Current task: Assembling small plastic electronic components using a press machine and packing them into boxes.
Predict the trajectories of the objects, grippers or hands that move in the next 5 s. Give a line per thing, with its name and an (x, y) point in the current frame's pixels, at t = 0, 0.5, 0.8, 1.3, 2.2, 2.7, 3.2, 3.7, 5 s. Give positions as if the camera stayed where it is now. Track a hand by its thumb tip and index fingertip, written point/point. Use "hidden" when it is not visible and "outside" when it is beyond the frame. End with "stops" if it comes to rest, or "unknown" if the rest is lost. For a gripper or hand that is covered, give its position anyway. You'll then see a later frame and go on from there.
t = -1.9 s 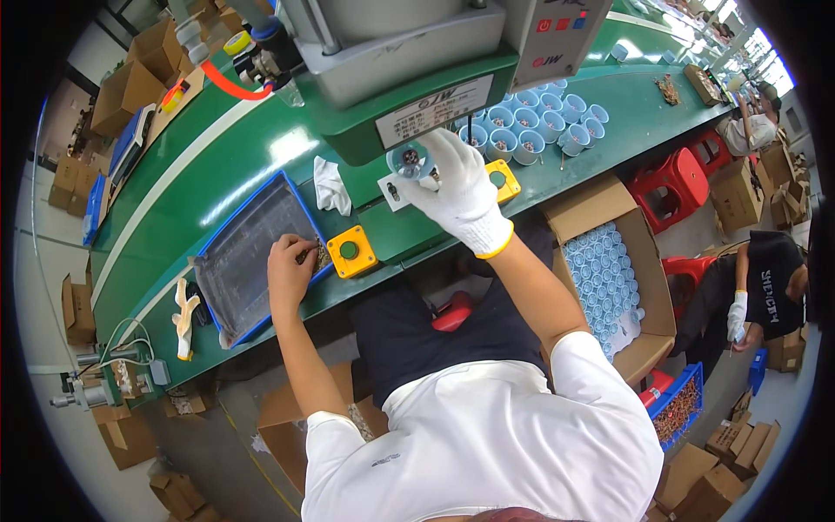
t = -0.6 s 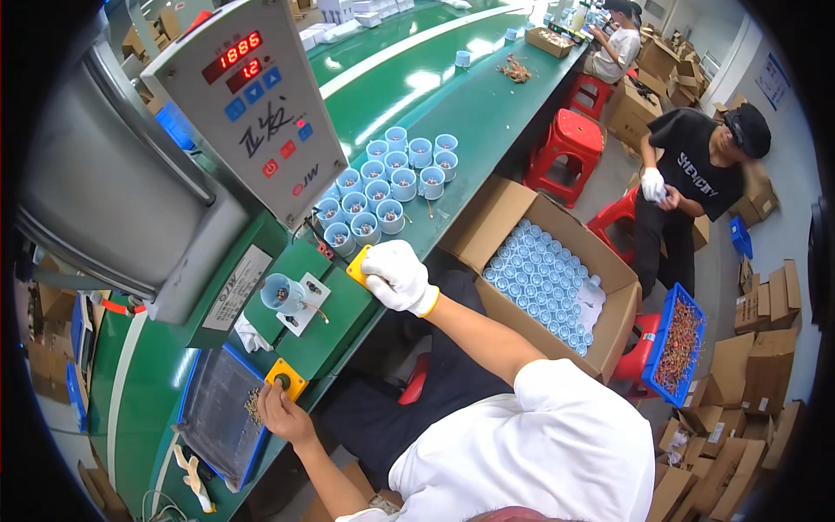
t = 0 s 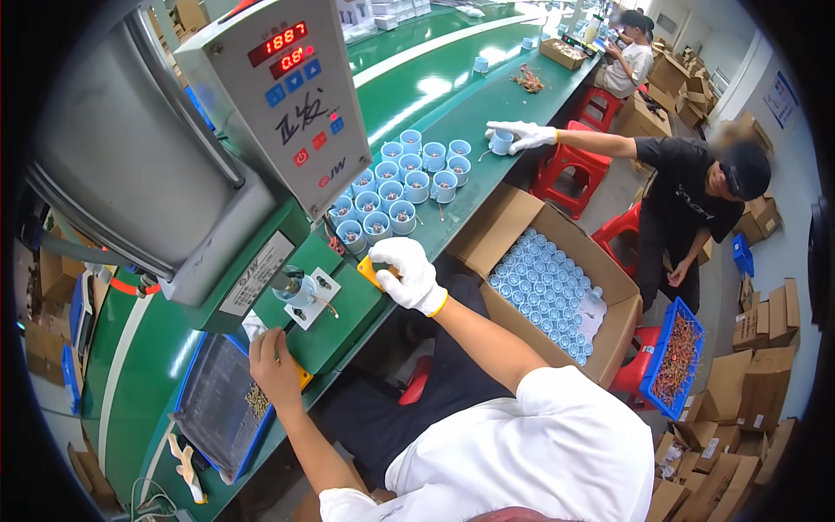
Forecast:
left hand: (277, 336)/(273, 331) (280, 330)/(273, 328) (281, 295)/(275, 292) (292, 285)/(283, 281) (284, 371)/(278, 372) (281, 386)/(277, 384) (255, 376)/(246, 369) (260, 379)/(257, 378) (263, 379)/(259, 377)

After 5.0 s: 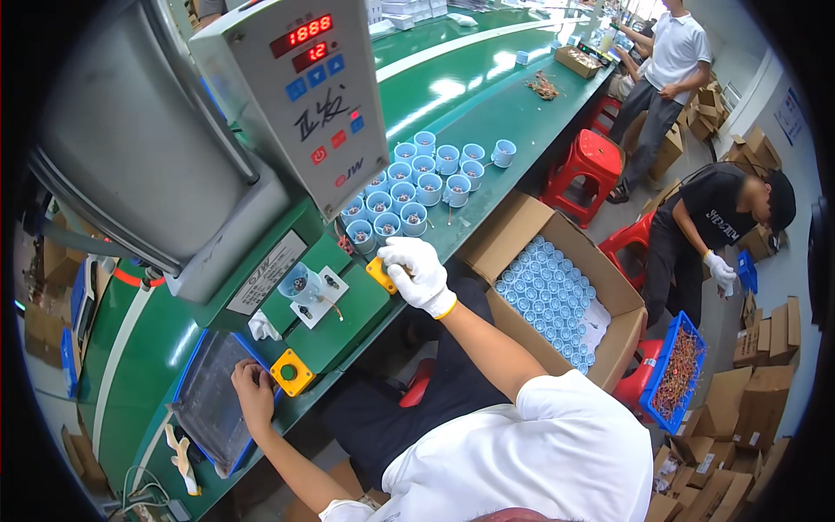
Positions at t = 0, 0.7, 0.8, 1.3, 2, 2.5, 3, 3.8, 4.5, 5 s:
blue tray of small brass rivets: (222, 397) (222, 397) (222, 397) (222, 397) (218, 409) (205, 412) (193, 416) (189, 418) (230, 403) (230, 403)
left hand: (265, 376)/(260, 373) (270, 387)/(266, 390) (276, 383)/(273, 381) (261, 414)/(254, 409) (297, 399)/(282, 395) (265, 404)/(258, 408) (235, 401)/(234, 409) (226, 411)/(227, 418) (205, 406)/(194, 403) (199, 406)/(194, 404)
right hand: (392, 269)/(386, 260) (385, 269)/(380, 261) (393, 261)/(387, 253) (398, 257)/(389, 251) (401, 252)/(393, 247) (403, 252)/(394, 244) (405, 251)/(394, 243) (409, 249)/(398, 240) (404, 251)/(395, 246) (394, 260)/(388, 255)

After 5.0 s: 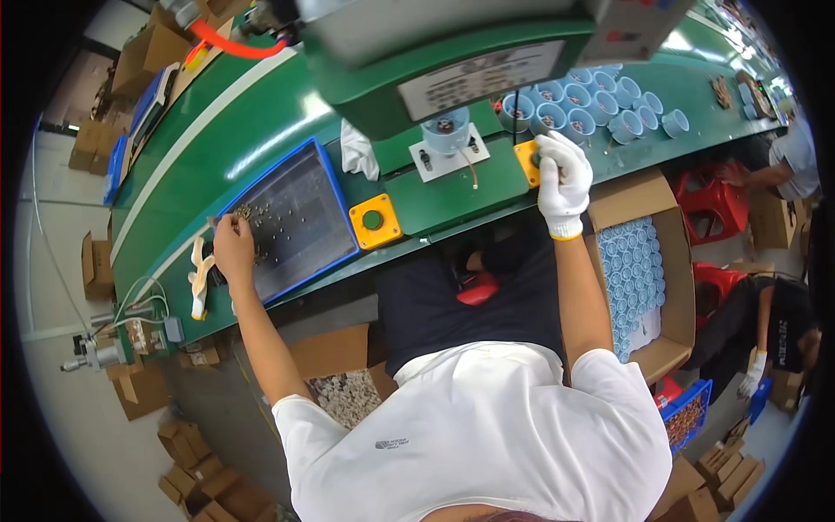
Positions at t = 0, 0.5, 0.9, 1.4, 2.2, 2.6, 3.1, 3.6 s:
light blue plastic lamp holder cup: (445, 130) (445, 130) (445, 130) (563, 112) hidden hidden hidden hidden
left hand: (244, 219)/(239, 216) (247, 223)/(246, 219) (298, 220)/(292, 218) (325, 231)/(323, 226) stops
right hand: (548, 156)/(544, 148) (554, 157)/(551, 148) (537, 159)/(547, 138) (536, 99)/(563, 85) (560, 27)/(573, 23) (599, 40)/(603, 38) (432, 158)/(464, 110) (429, 150)/(451, 109)

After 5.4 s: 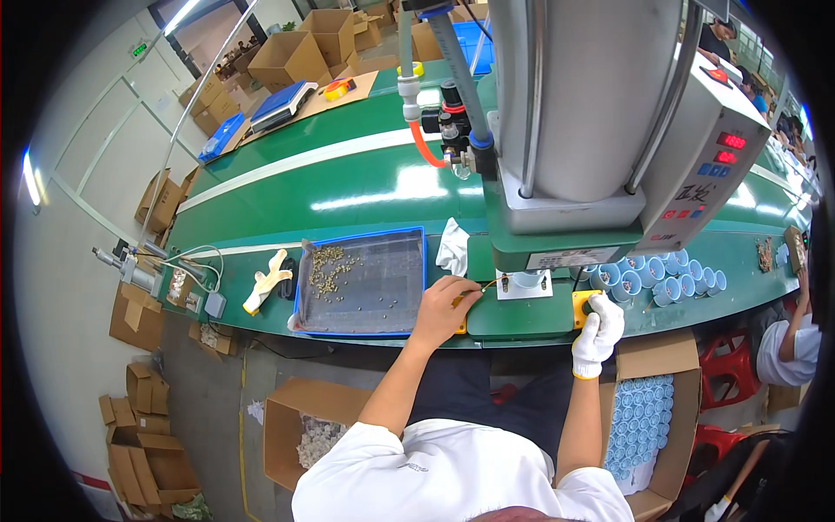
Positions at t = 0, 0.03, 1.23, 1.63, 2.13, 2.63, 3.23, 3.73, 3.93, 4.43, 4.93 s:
left hand: (479, 293)/(477, 286) (478, 295)/(476, 287) (532, 261)/(532, 235) (460, 313)/(450, 303) (453, 323)/(452, 314) (342, 263)/(332, 246) (361, 253)/(347, 235) (363, 283)/(363, 278) (369, 294)/(369, 290) (358, 293)/(359, 288) (355, 294)/(355, 289)
right hand: (592, 313)/(594, 300) (592, 314)/(593, 300) (597, 311)/(598, 297) (586, 320)/(599, 301) (584, 306)/(588, 296) (582, 317)/(591, 308) (597, 315)/(606, 300) (555, 288)/(574, 259) (527, 266)/(541, 249) (619, 196)/(623, 189) (616, 214)/(622, 208)

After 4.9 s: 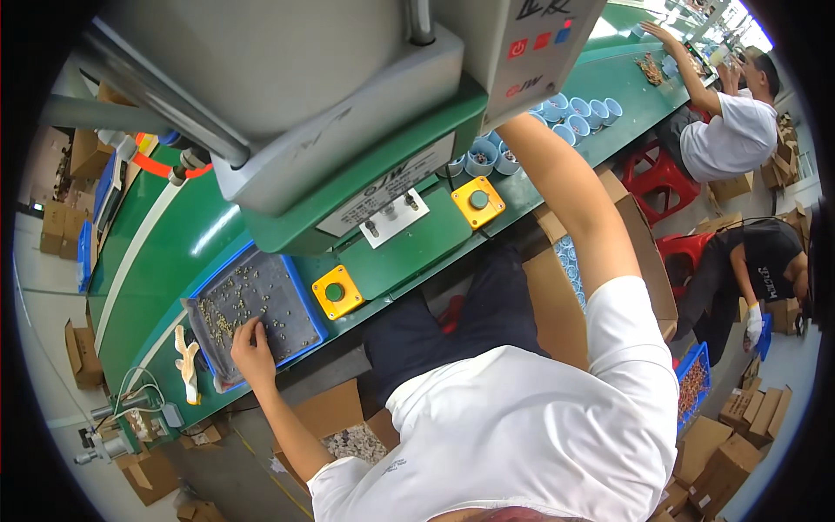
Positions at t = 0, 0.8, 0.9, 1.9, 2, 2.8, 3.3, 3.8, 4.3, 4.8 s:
light blue plastic lamp holder cup: hidden (397, 213) (399, 214) (387, 179) (384, 177) (391, 201) stops
left hand: (258, 323)/(255, 318) (259, 322)/(257, 316) (260, 321)/(257, 315) (351, 284)/(347, 279) (350, 285)/(345, 281) (366, 277)/(360, 267) (364, 286)/(358, 278) (337, 279)/(333, 274) (331, 283)/(326, 277) (319, 269)/(315, 263)
right hand: (464, 89)/(468, 81) (369, 219)/(383, 180) (368, 212)/(385, 183) (366, 194)/(388, 161) (359, 196)/(385, 162) (498, 201)/(493, 183) (504, 186)/(499, 172) (478, 197)/(474, 183) (483, 204)/(484, 187) (489, 205)/(487, 189)

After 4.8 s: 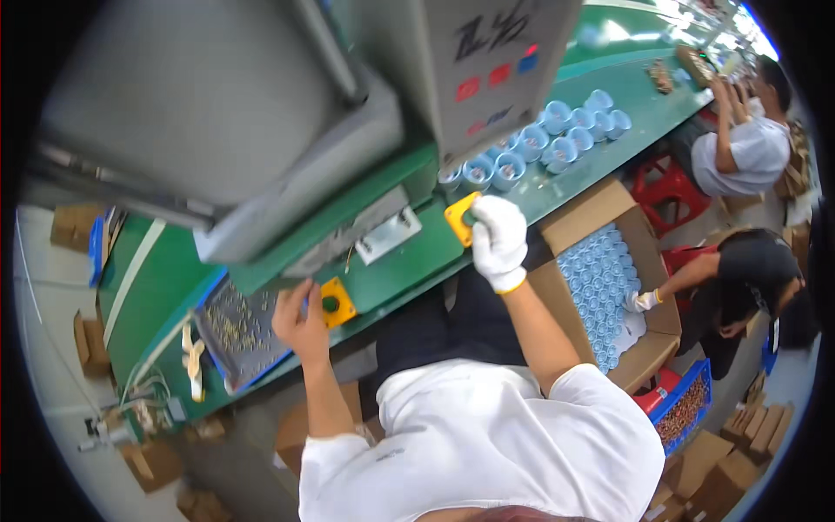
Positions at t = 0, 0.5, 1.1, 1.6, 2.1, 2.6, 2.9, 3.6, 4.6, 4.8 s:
light blue plastic lamp holder cup: (382, 235) (382, 235) (382, 235) (382, 235) (382, 235) (382, 235) (382, 235) (382, 235) (411, 211) hidden
left hand: (313, 286)/(309, 280) (359, 218)/(352, 201) (293, 162)/(290, 151) (281, 149)/(282, 132) (348, 186)/(343, 171) (351, 305)/(343, 304) (338, 301)/(331, 303) (250, 286)/(246, 284) (318, 279)/(319, 276) (321, 275)/(321, 271)
right hand: (479, 224)/(476, 208) (476, 223)/(475, 207) (456, 204)/(453, 190) (473, 197)/(471, 190) (480, 208)/(482, 196) (476, 232)/(475, 218) (465, 226)/(470, 215) (469, 222)/(468, 205) (408, 227)/(413, 189) (469, 67)/(480, 67)

